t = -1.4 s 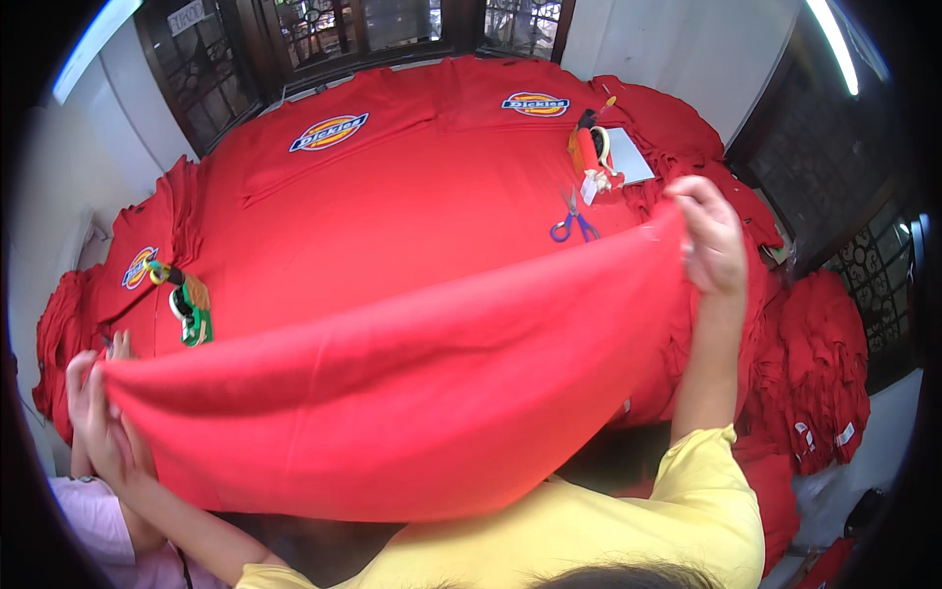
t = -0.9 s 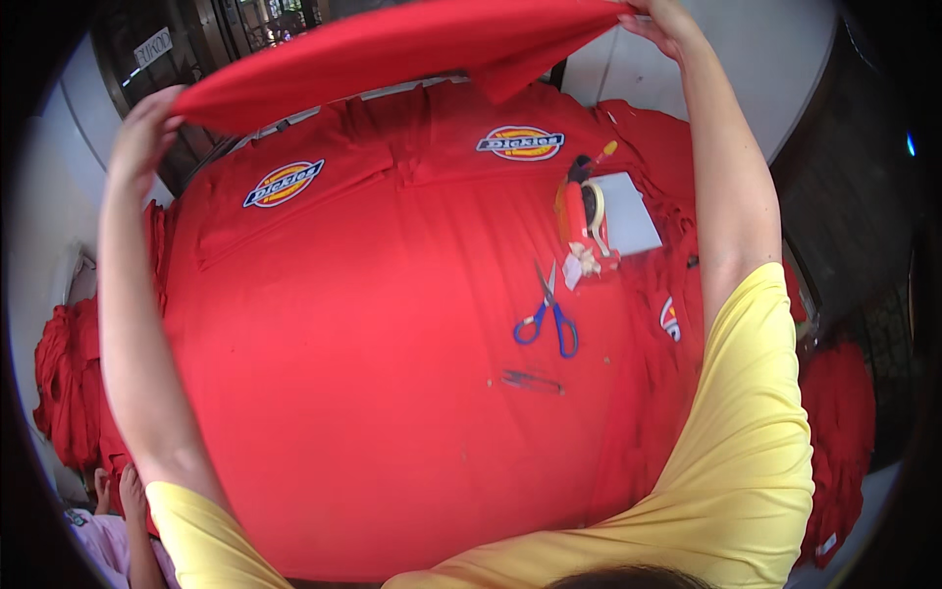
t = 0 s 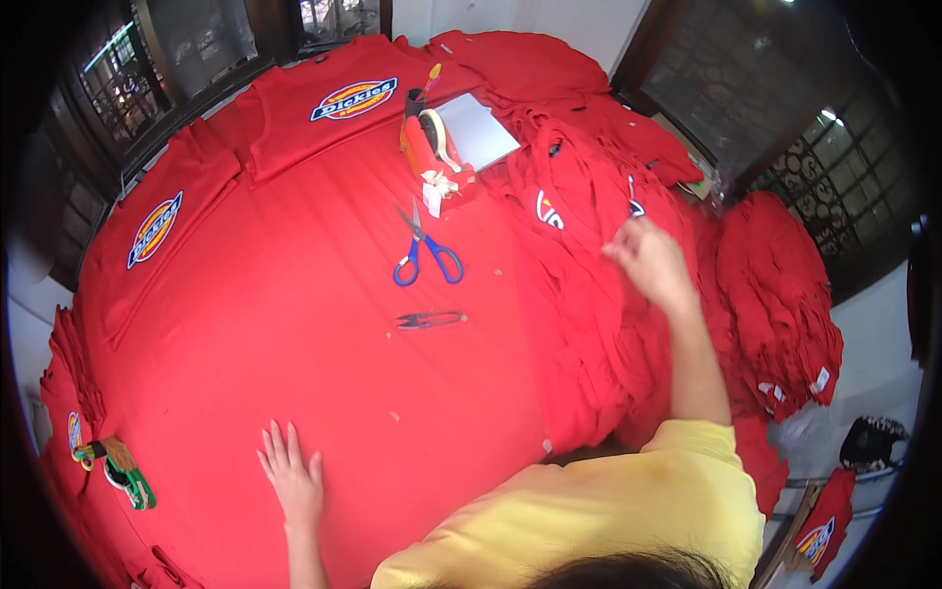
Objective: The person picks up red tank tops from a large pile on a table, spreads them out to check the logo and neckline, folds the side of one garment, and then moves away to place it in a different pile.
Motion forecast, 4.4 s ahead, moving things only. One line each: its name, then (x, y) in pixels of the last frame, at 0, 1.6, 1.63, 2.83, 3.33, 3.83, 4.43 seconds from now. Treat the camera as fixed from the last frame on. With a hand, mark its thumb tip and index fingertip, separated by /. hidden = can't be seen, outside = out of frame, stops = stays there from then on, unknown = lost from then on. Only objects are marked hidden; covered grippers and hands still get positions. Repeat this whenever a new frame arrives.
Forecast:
red Dickies tank top: (611, 228) (369, 528) (367, 524) outside outside outside (338, 506)
left hand: (314, 457)/(287, 428) (285, 554)/(275, 543) (287, 557)/(277, 548) outside outside outside (198, 436)/(191, 446)
right hand: (613, 253)/(625, 241) (325, 464)/(323, 447) (318, 493)/(309, 468) (502, 554)/(481, 546) (514, 582)/(500, 568) (471, 535)/(427, 486) (287, 359)/(289, 340)

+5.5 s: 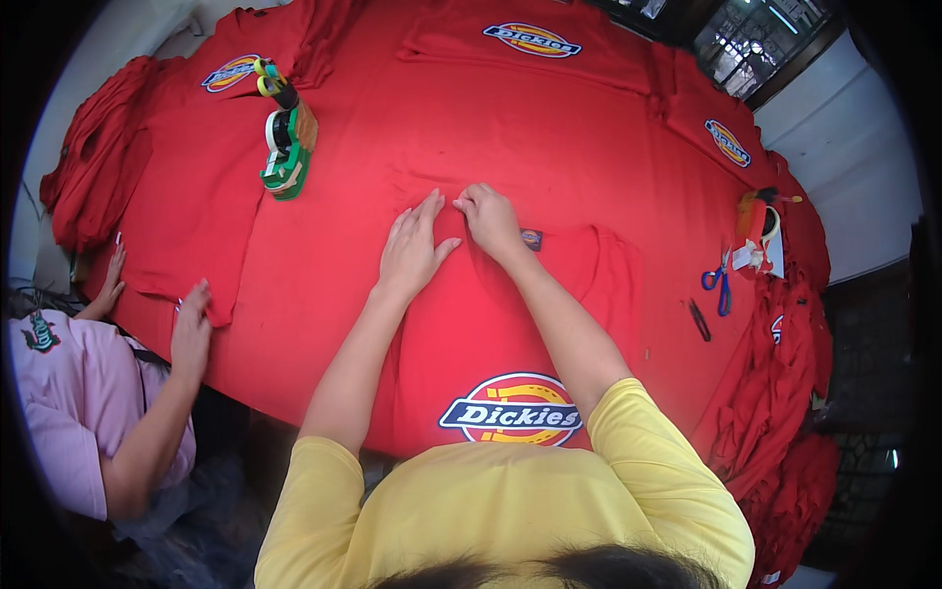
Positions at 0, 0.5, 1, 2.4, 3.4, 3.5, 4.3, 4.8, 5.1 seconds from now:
red Dickies tank top: (508, 375) (516, 373) (519, 377) (522, 388) (519, 376) (522, 377) (513, 379) (507, 431) outside
black thread snips: (699, 320) (699, 320) (693, 311) (553, 291) (699, 313) stops
left hand: (454, 241)/(435, 193) (456, 211)/(447, 211) (473, 201)/(466, 205) (541, 270)/(533, 274) (496, 264)/(477, 261) (462, 229)/(451, 230) (423, 205)/(426, 207) (396, 405)/(413, 374) outside
right hand: (458, 201)/(466, 203) (486, 221)/(490, 210) (690, 316)/(698, 310) (553, 298)/(561, 292) (623, 260)/(634, 262) (630, 261)/(634, 263) (639, 238)/(627, 231) (594, 442)/(568, 410) (743, 513)/(755, 460)

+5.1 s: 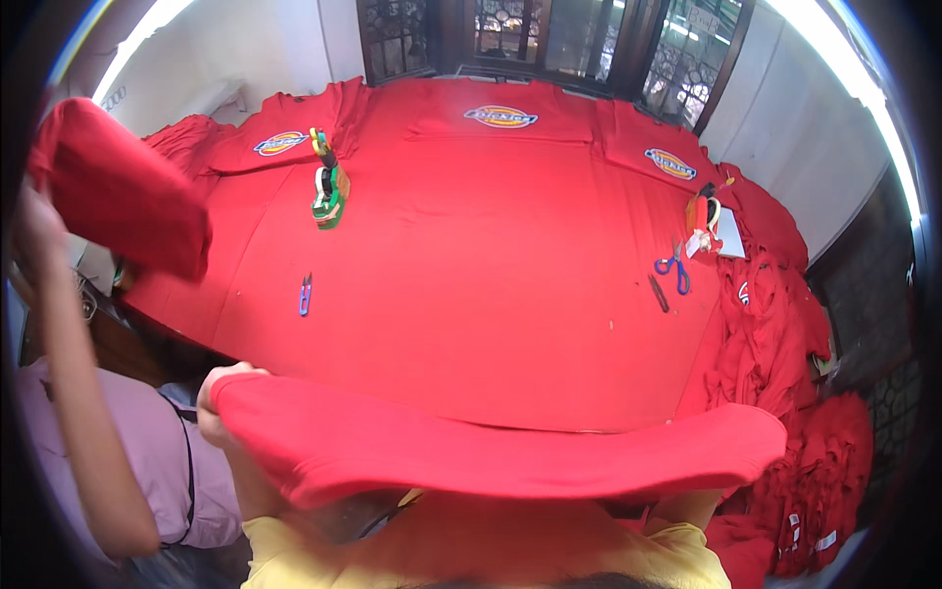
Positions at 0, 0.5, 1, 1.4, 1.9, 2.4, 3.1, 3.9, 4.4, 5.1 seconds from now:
red Dickies tank top: (493, 464) (512, 426) (509, 363) (510, 353) (511, 353) (526, 346) (535, 352) (525, 342) (519, 360) (535, 356)
left hand: (236, 441)/(230, 422) (323, 318)/(347, 307) (431, 243)/(446, 250) (433, 230)/(450, 238) (437, 228)/(453, 232) (512, 307)/(523, 289) (547, 384)/(549, 325) (547, 363)/(539, 315) (506, 340)/(496, 316) (471, 366)/(465, 356)
right hand: (725, 402)/(715, 351) (748, 337)/(737, 298) (614, 259)/(594, 261) (603, 243)/(584, 249) (600, 240)/(586, 243) (547, 321)/(537, 296) unknown

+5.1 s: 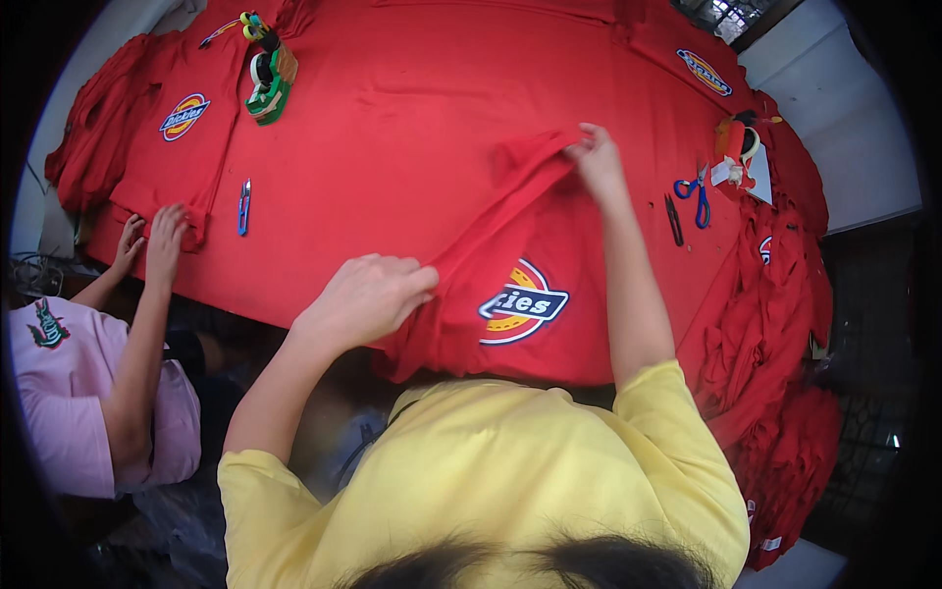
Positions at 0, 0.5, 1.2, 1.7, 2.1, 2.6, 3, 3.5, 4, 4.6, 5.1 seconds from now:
red Dickies tank top: (515, 287) (528, 300) (529, 303) (532, 296) (532, 290) (520, 299) (554, 261) (527, 149) (520, 143) (528, 160) (517, 200)
left hand: (430, 306)/(423, 292) (477, 289)/(481, 249) (475, 262)/(491, 253) (469, 273)/(484, 259) (533, 327)/(541, 289) (495, 295)/(480, 291) (237, 185)/(226, 173) (397, 247)/(390, 200) (332, 202)/(324, 196) (221, 55)/(225, 29) (411, 313)/(411, 283)
right hand: (569, 143)/(580, 120) (505, 261)/(506, 267) (520, 263)/(514, 263) (612, 318)/(623, 299) (551, 323)/(550, 297) (567, 307)/(557, 282) (778, 254)/(771, 238) (659, 242)/(665, 224) (653, 276)/(660, 262) (791, 186)/(797, 162) (605, 319)/(586, 298)

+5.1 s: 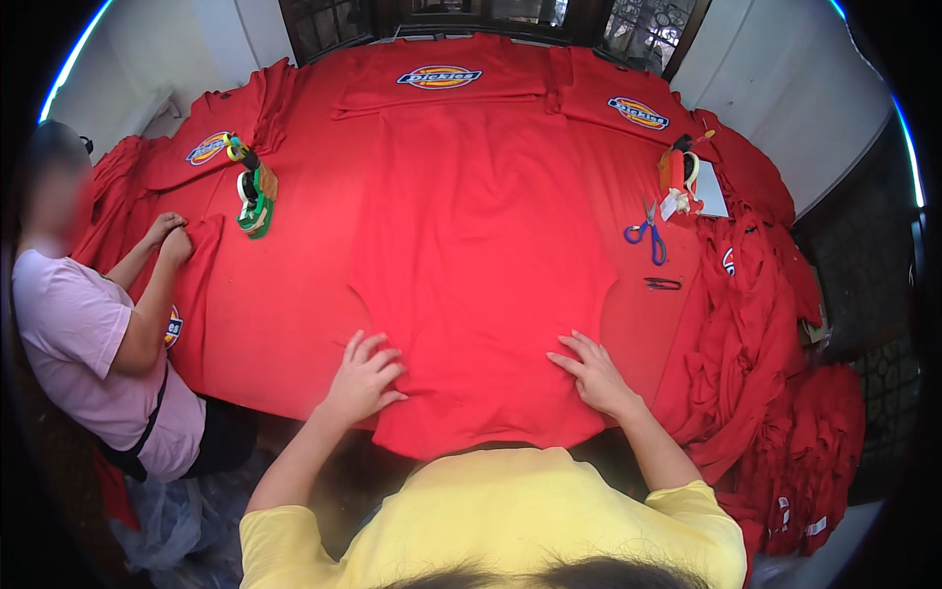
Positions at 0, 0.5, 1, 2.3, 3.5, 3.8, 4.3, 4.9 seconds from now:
red Dickies tank top: (478, 287) (484, 244) (426, 263) (441, 86) stops
red Dickies tank top: hidden hidden hidden (745, 358) (745, 347) (635, 376) (489, 388) (429, 456)
left hand: (403, 399)/(399, 373) (359, 283)/(360, 288) (201, 226)/(200, 208) (391, 293)/(385, 259) (530, 339)/(541, 330) (545, 331)/(546, 321) (388, 342)/(372, 323) (340, 424)/(347, 407)
right hand: (581, 375)/(560, 361) (610, 285)/(613, 283) (689, 165)/(678, 140) (746, 320)/(751, 317) (674, 356)/(669, 338) (549, 433)/(544, 408) (590, 320)/(585, 325) (536, 489)/(527, 460)

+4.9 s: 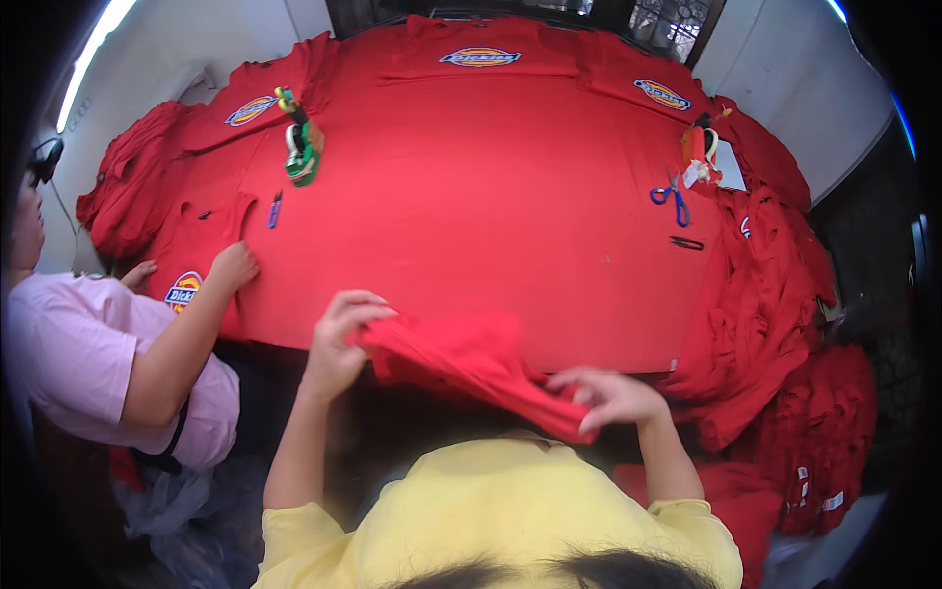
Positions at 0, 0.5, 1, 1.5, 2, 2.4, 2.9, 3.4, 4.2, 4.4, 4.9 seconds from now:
red Dickies tank top: (471, 371) (399, 433) (408, 439) (490, 467) (491, 422) (493, 431) (525, 299) (528, 263) (541, 241) (543, 249) (535, 247)
left hand: (382, 336)/(393, 313) (263, 379)/(254, 371) (256, 384)/(286, 359) (445, 427)/(456, 432) (381, 426)/(394, 397) (343, 385)/(329, 368) (429, 190)/(431, 192) (433, 146)/(441, 147) (553, 224)/(554, 214) (564, 265)/(559, 229) (537, 218)/(554, 210)
right hand: (575, 415)/(565, 386) (581, 385)/(555, 382) (542, 446)/(543, 424) (564, 518)/(554, 510) (656, 453)/(632, 438) (669, 416)/(658, 407) (636, 206)/(614, 206) (625, 161)/(607, 163) (560, 234)/(555, 228) (549, 266)/(547, 240) (550, 264)/(550, 236)

